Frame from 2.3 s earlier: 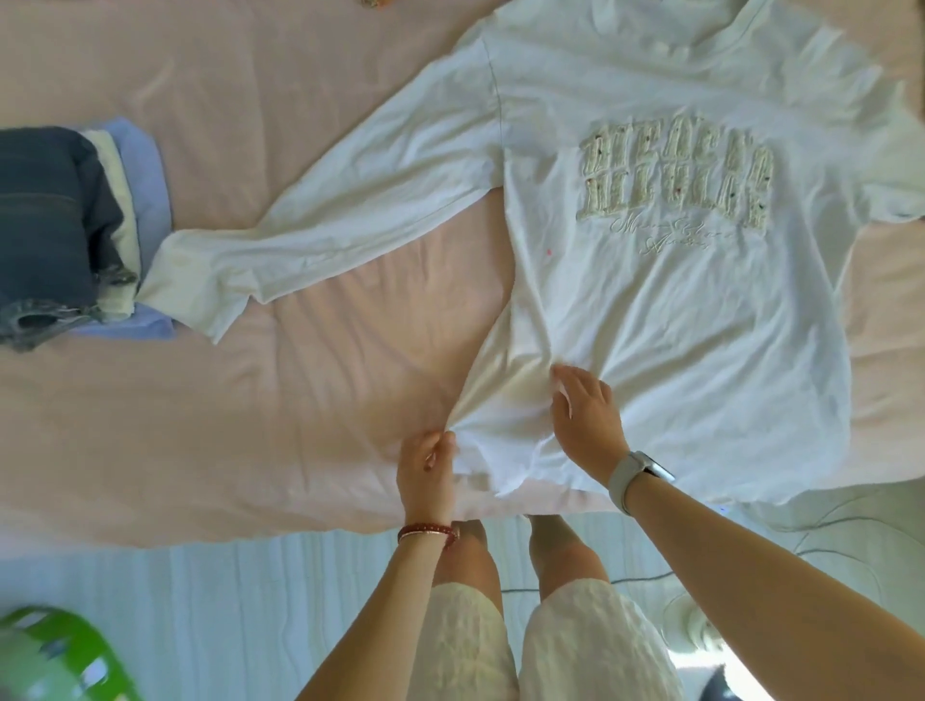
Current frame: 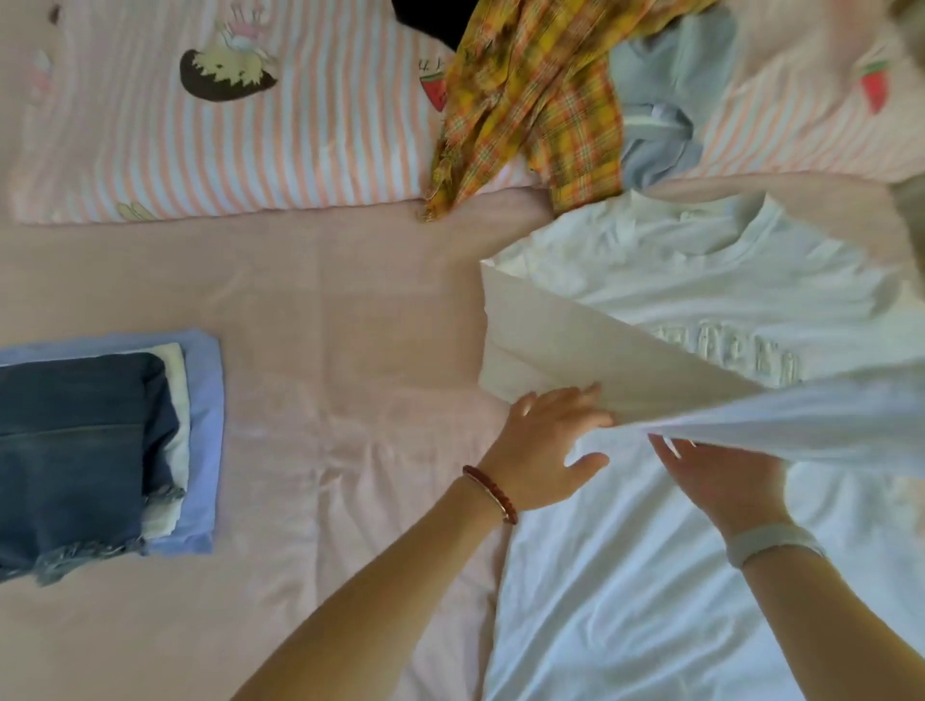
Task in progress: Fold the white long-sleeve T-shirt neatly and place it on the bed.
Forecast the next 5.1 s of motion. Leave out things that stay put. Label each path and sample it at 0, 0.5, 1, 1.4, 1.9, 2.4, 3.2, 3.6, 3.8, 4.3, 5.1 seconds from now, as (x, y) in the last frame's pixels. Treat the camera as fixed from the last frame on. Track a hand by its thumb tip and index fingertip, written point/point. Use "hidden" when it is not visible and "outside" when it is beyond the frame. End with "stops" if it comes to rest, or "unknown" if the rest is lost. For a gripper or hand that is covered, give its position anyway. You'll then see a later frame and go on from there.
white long-sleeve T-shirt: hidden (714, 453) (764, 456) (748, 452) (777, 448) (732, 431) (798, 449) (749, 453) stops

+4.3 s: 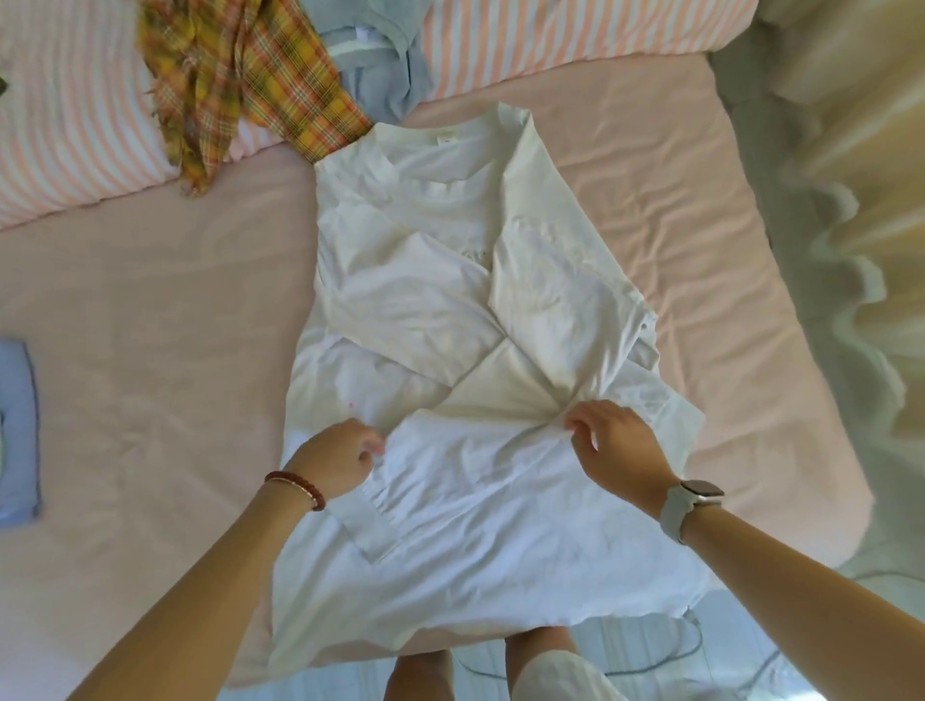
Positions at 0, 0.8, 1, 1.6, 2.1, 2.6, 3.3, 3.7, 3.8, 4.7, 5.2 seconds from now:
white long-sleeve T-shirt: (484, 383) (480, 382) (477, 379) (470, 375) (477, 354) (480, 343) (493, 342) (476, 338) (477, 339) (469, 355) (475, 474)
left hand: (364, 446)/(380, 447) (406, 438)/(388, 441) (392, 455)/(381, 455) (382, 407)/(379, 404) (500, 263)/(471, 274) (520, 211)/(509, 214) (561, 178)/(543, 161) (465, 311)/(443, 287) (455, 289)/(443, 258) (362, 252)/(361, 239) (332, 550)/(355, 525)
right hand: (579, 419)/(569, 428) (553, 382)/(547, 380) (513, 398)/(505, 385) (552, 386)/(545, 391) (544, 211)/(558, 204) (585, 212)/(595, 222) (657, 269)/(660, 250) (542, 269)/(531, 253) (541, 244)/(531, 223) (556, 235)/(564, 237) (618, 525)/(589, 503)

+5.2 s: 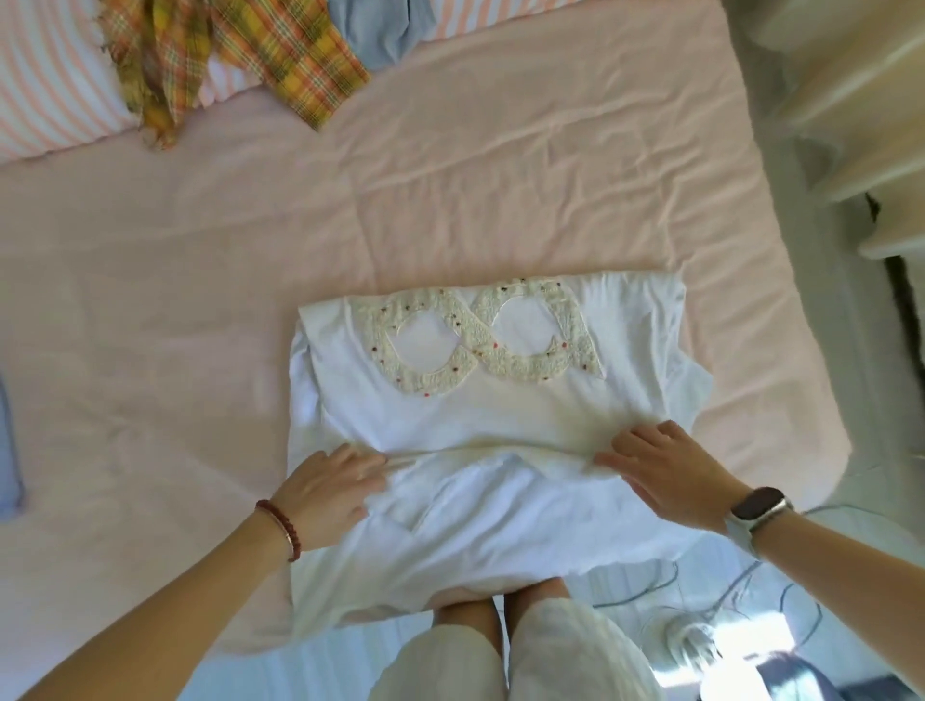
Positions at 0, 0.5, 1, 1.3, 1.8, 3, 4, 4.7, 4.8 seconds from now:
white long-sleeve T-shirt: (491, 441) (496, 431) (495, 427) (491, 352) (488, 386) (490, 397) (383, 413) (357, 405) (359, 404)
left hand: (351, 522)/(374, 497) (421, 327)/(415, 285) (356, 312)/(344, 295) (315, 171)/(297, 158) (314, 431)/(331, 426) (536, 439)/(517, 373) (264, 383)/(303, 390) (270, 437)/(273, 427) (273, 425)/(264, 388)
right hand: (631, 483)/(604, 464) (559, 323)/(557, 281) (621, 279)/(621, 265) (684, 179)/(688, 169) (682, 430)/(651, 411) (694, 324)/(691, 325) (341, 389)/(348, 334) (394, 448)/(406, 398) (385, 452)/(398, 404)

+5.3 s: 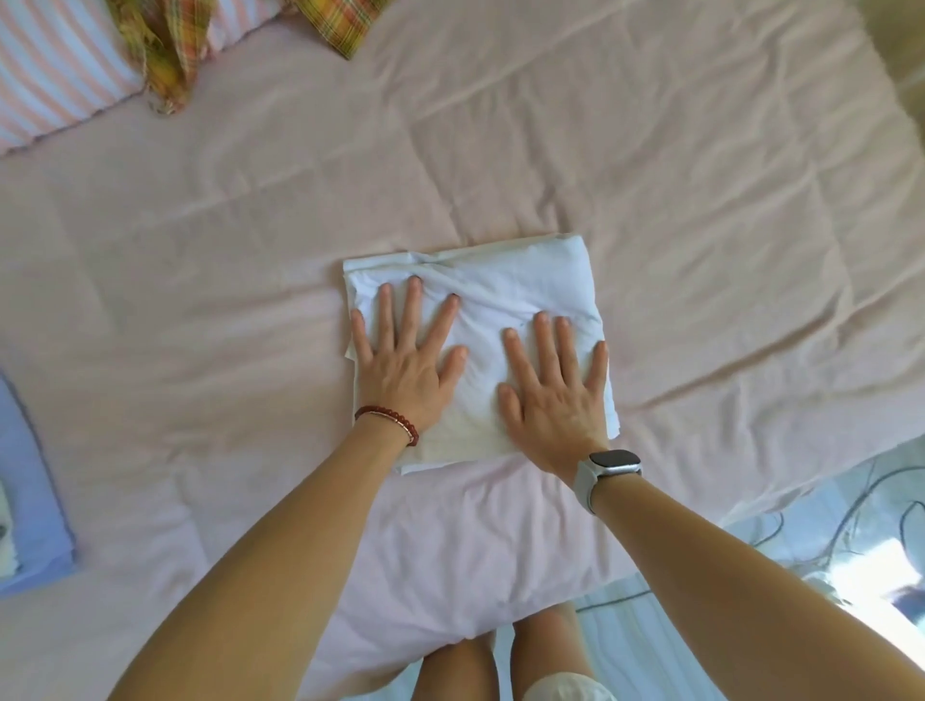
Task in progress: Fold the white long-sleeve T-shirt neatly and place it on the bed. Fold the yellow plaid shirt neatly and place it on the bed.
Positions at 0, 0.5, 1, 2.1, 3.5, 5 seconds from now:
white long-sleeve T-shirt: (480, 351) (484, 358) (482, 360) outside outside outside
left hand: (459, 349)/(448, 293) (346, 296)/(344, 295) (384, 326)/(366, 332) outside (125, 646)/(135, 560) outside
right hand: (505, 386)/(509, 339) (542, 228)/(543, 223) (558, 314)/(582, 296) outside (407, 662)/(408, 585) outside

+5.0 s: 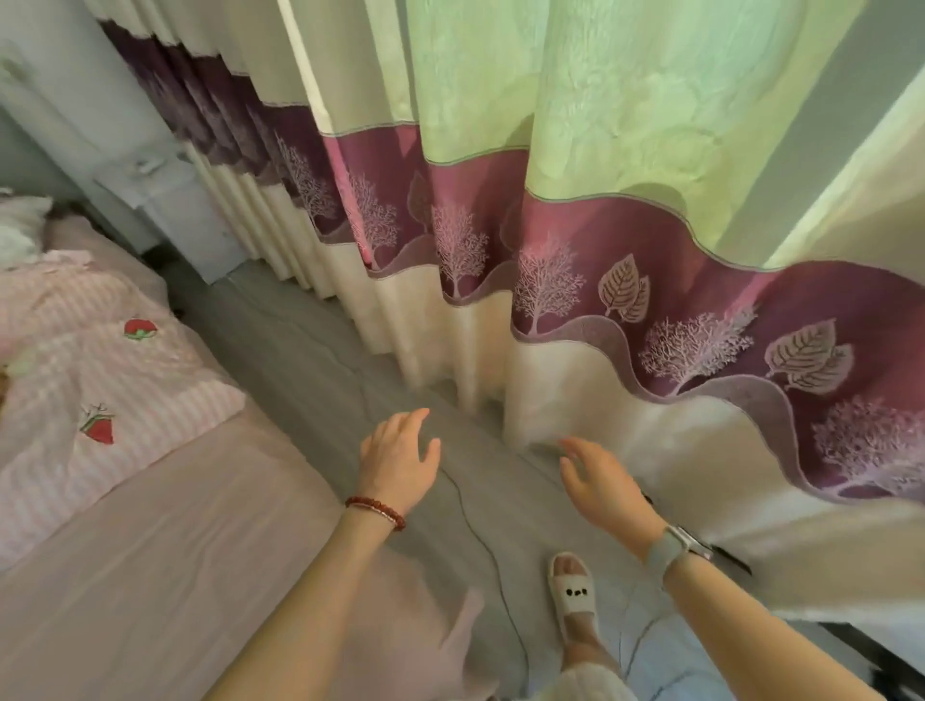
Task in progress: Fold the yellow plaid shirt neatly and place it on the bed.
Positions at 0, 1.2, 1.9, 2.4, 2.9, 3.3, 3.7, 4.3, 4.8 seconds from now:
left hand: (434, 433)/(423, 402) outside outside outside outside outside unknown
right hand: (561, 461)/(557, 437) (8, 312)/outside outside outside outside outside unknown

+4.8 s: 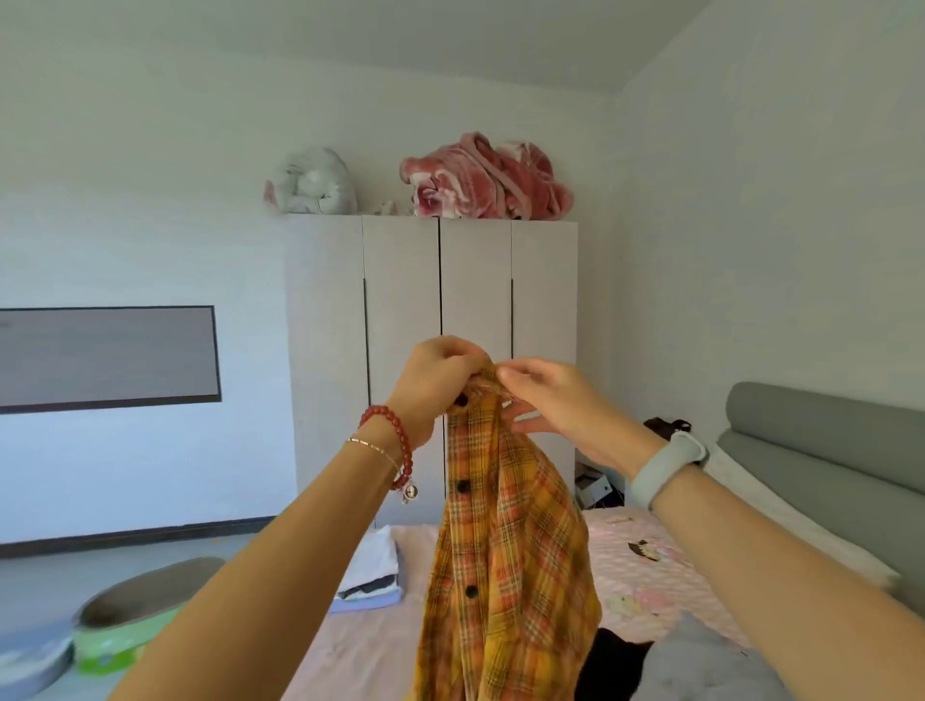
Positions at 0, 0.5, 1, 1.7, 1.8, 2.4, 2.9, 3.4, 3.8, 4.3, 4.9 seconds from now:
yellow plaid shirt: (506, 564) (519, 594) (484, 569) outside outside outside outside outside outside outside outside
left hand: (479, 355)/(488, 358) (484, 441)/(497, 420) (447, 370)/(433, 397) (348, 499)/(364, 476) (337, 457)/(365, 429) (268, 464)/(242, 433) outside outside outside outside outside
right hand: (494, 368)/(484, 371) (507, 400)/(490, 400) (529, 394)/(522, 395) (657, 433)/(670, 473) (674, 418)/(665, 452) (392, 438)/(396, 417) outside outside outside outside outside

